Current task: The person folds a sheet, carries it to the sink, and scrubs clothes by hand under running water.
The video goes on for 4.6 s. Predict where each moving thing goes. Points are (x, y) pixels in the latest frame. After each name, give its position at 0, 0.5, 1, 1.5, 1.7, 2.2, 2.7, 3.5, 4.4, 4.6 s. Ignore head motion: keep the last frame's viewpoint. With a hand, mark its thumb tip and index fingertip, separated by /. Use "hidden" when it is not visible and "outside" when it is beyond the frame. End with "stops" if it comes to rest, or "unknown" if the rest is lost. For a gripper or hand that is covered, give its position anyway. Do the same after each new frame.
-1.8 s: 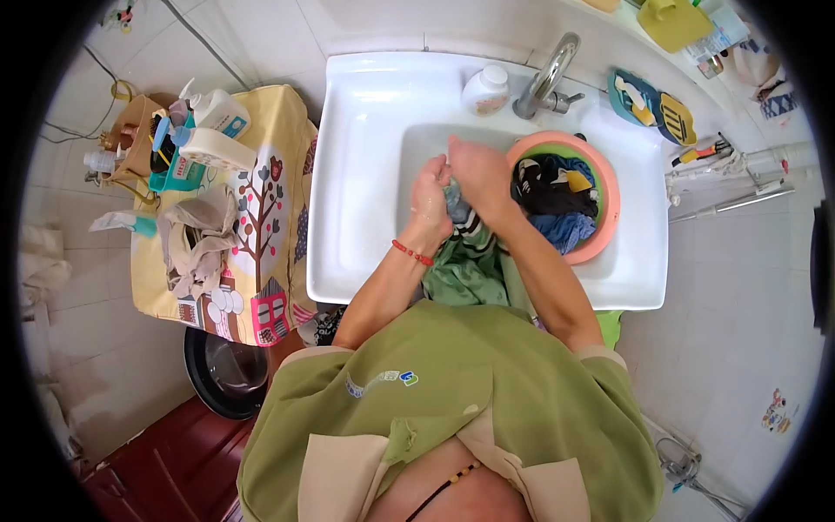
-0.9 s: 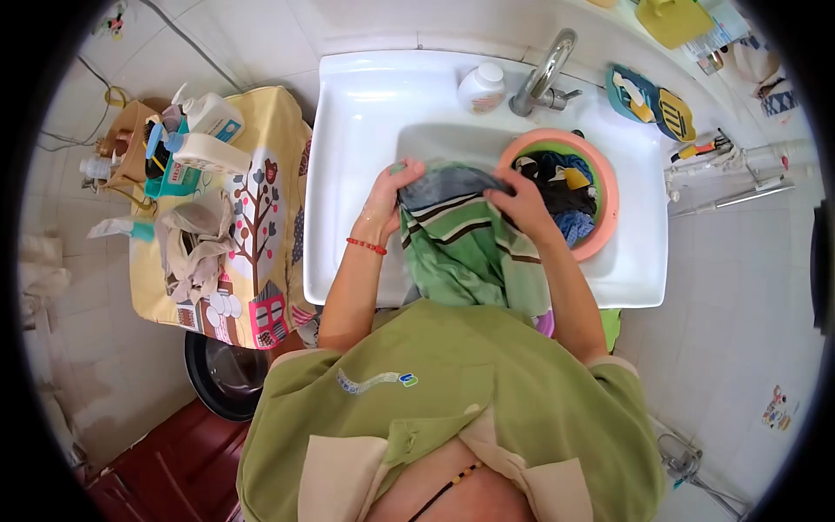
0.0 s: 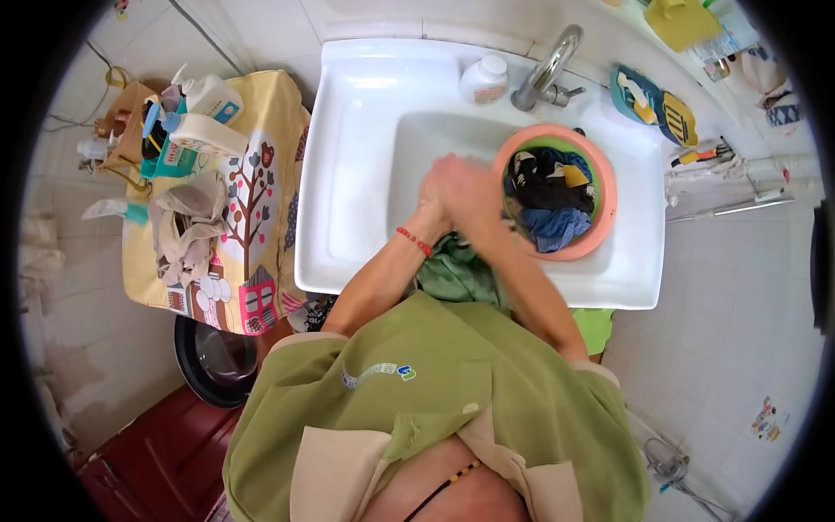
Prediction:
green striped sheet: (459, 270) (459, 268) (466, 245) (456, 229) (447, 273) (460, 262) (453, 270) (447, 247) (456, 271) (454, 274)
left hand: (447, 158)/(461, 168) (442, 161)/(454, 166) (439, 139)/(457, 152) (419, 166)/(424, 161) (446, 169)/(456, 169) (449, 162)/(462, 166) (446, 171)/(459, 175) (428, 160)/(438, 162) (444, 161)/(461, 168) (439, 171)/(455, 172)
right hand: (447, 181)/(454, 182) (440, 192)/(445, 188) (471, 157)/(467, 154) (476, 167)/(483, 157) (434, 182)/(441, 182) (451, 165)/(454, 179) (465, 165)/(473, 169) (456, 161)/(460, 160) (434, 165)/(446, 173) (430, 171)/(443, 176)

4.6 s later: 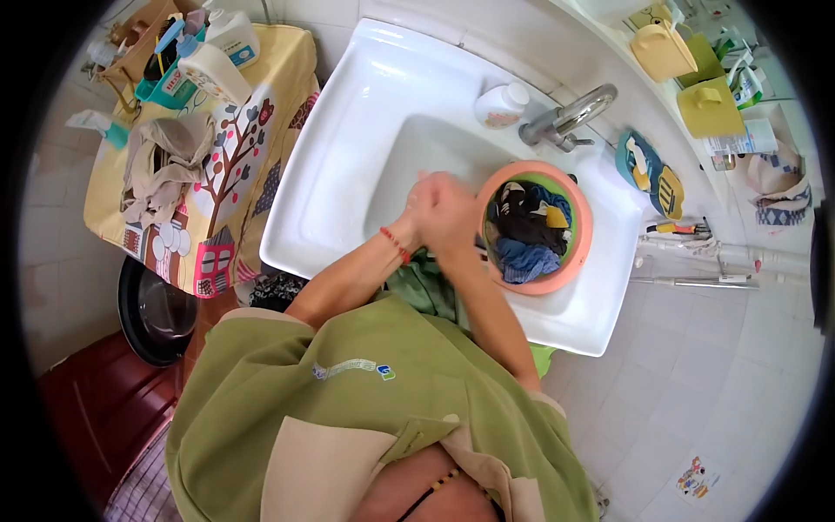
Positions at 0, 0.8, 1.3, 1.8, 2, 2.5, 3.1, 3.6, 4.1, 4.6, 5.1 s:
green striped sheet: (425, 284) (429, 271) (411, 282) (430, 272) (416, 282) (431, 273) (445, 249) (438, 278) (419, 284) (438, 276) (441, 248)
left hand: (436, 179)/(451, 185) (433, 169)/(445, 184) (441, 177)/(447, 178) (439, 174)/(448, 183) (440, 173)/(447, 178) (445, 174)/(450, 178) (417, 179)/(425, 175) (450, 174)/(463, 181) (447, 184)/(452, 188) (449, 177)/(457, 183) (438, 160)/(439, 167)
right hand: (432, 178)/(442, 186) (436, 180)/(448, 193) (411, 191)/(418, 191) (434, 183)/(442, 192) (438, 181)/(446, 193) (443, 186)/(452, 189) (501, 188)/(503, 182) (458, 178)/(463, 186) (442, 183)/(451, 187) (455, 178)/(462, 182) (494, 168)/(492, 173)

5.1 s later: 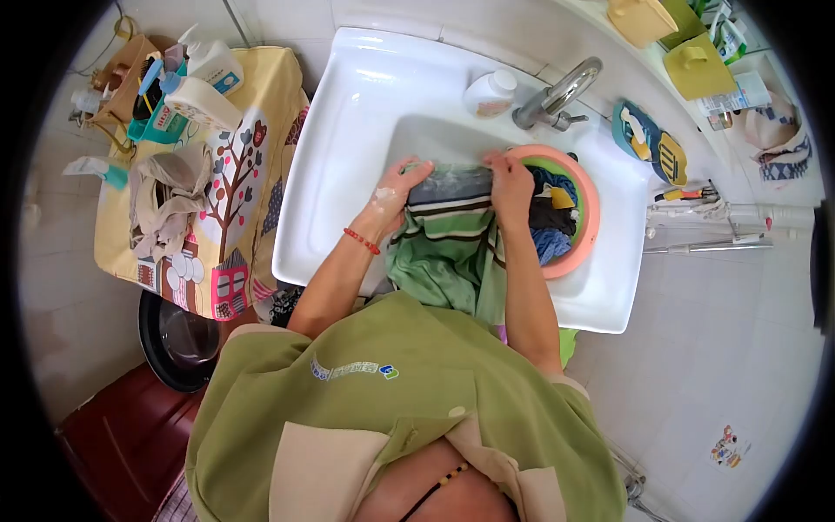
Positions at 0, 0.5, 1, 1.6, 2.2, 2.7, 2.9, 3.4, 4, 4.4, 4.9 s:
green striped sheet: (447, 244) (444, 277) (433, 279) (454, 242) (449, 268) (434, 280) (448, 269) (459, 246) (447, 275) (432, 281) (447, 268)
left hand: (432, 158)/(435, 164) (435, 167)/(449, 171) (451, 175)/(455, 177) (431, 164)/(427, 172) (446, 163)/(462, 170) (437, 172)/(445, 179) (446, 161)/(450, 176) (430, 156)/(435, 167) (446, 161)/(461, 175) (444, 177)/(452, 176) (428, 159)/(430, 181)
right hand: (490, 157)/(489, 162) (437, 180)/(443, 187) (427, 183)/(437, 188) (494, 168)/(496, 181) (441, 183)/(447, 184) (428, 193)/(430, 195) (441, 179)/(444, 180) (491, 181)/(492, 184) (451, 176)/(456, 176) (440, 183)/(446, 180) (456, 175)/(465, 184)

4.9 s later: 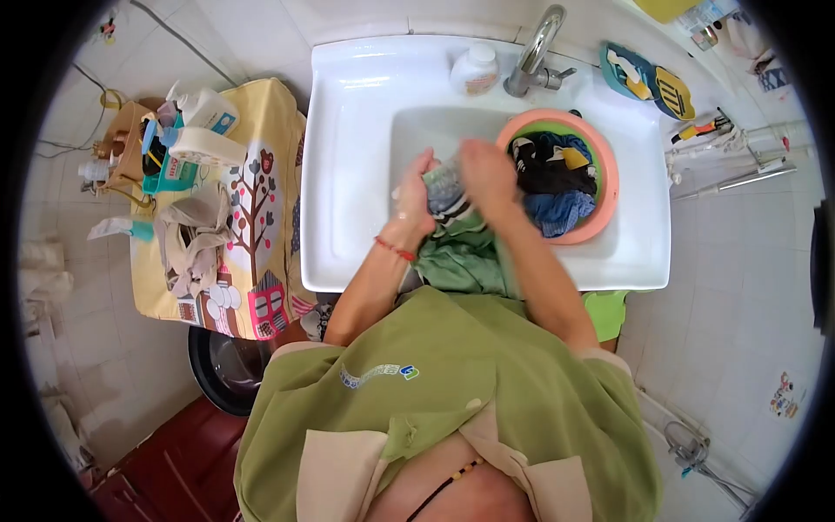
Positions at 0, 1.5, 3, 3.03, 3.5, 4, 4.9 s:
green striped sheet: (466, 248) (460, 414) (531, 481) outside outside outside outside
left hand: (423, 146)/(429, 167) (443, 458)/(431, 455) (466, 445)/(416, 447) (469, 442)/(421, 444) outside unknown
right hand: (456, 156)/(468, 163) (552, 407)/(545, 385) unknown

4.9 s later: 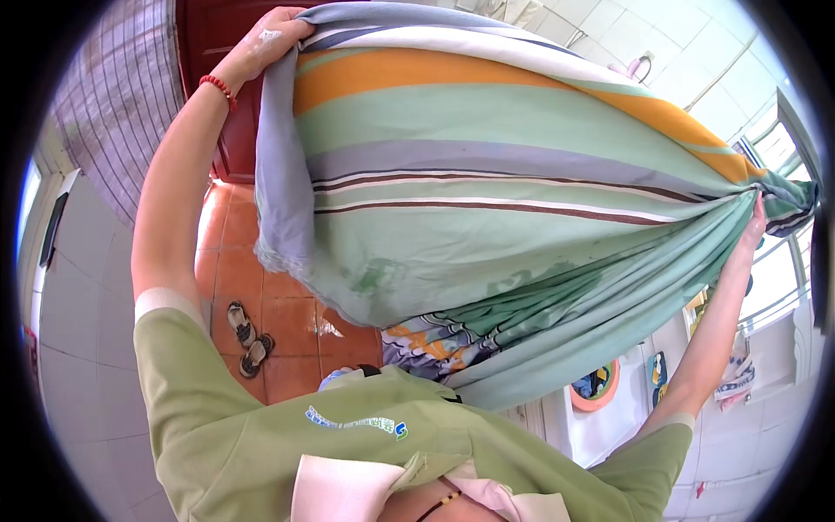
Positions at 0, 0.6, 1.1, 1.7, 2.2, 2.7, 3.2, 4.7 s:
green striped sheet: (496, 202) (510, 201) (587, 241) (635, 270) (613, 295) (611, 281) (633, 293) (589, 303)
left hand: (309, 29)/(323, 32) outside unknown
right hand: (754, 193)/(746, 186) (741, 214)/(734, 207) unknown

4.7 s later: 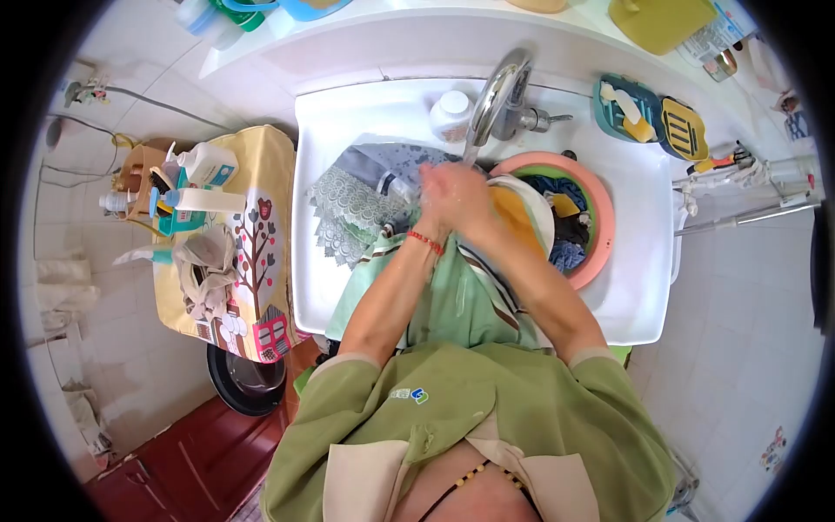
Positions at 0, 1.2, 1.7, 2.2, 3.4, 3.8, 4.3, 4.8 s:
green striped sheet: (450, 268) (471, 263) (444, 283) (458, 277) (408, 282) (395, 283) stops
small white soap bar: (628, 107) (629, 105) (630, 93) (631, 101) hidden (458, 204) (448, 212) (438, 221)
left hand: (447, 165)/(463, 165) (459, 188)/(476, 182) (435, 210)/(460, 195) (431, 211)/(456, 202) (460, 218)/(486, 213) (437, 218)/(471, 211) (430, 220)/(462, 211) (426, 221)/(457, 211)
right hand: (433, 164)/(445, 175) (636, 119)/(643, 110) (628, 97)/(632, 83) (618, 119)/(642, 103) (456, 190)/(472, 193) (442, 178)/(461, 182) (426, 201)/(446, 203) (429, 205)/(448, 206)

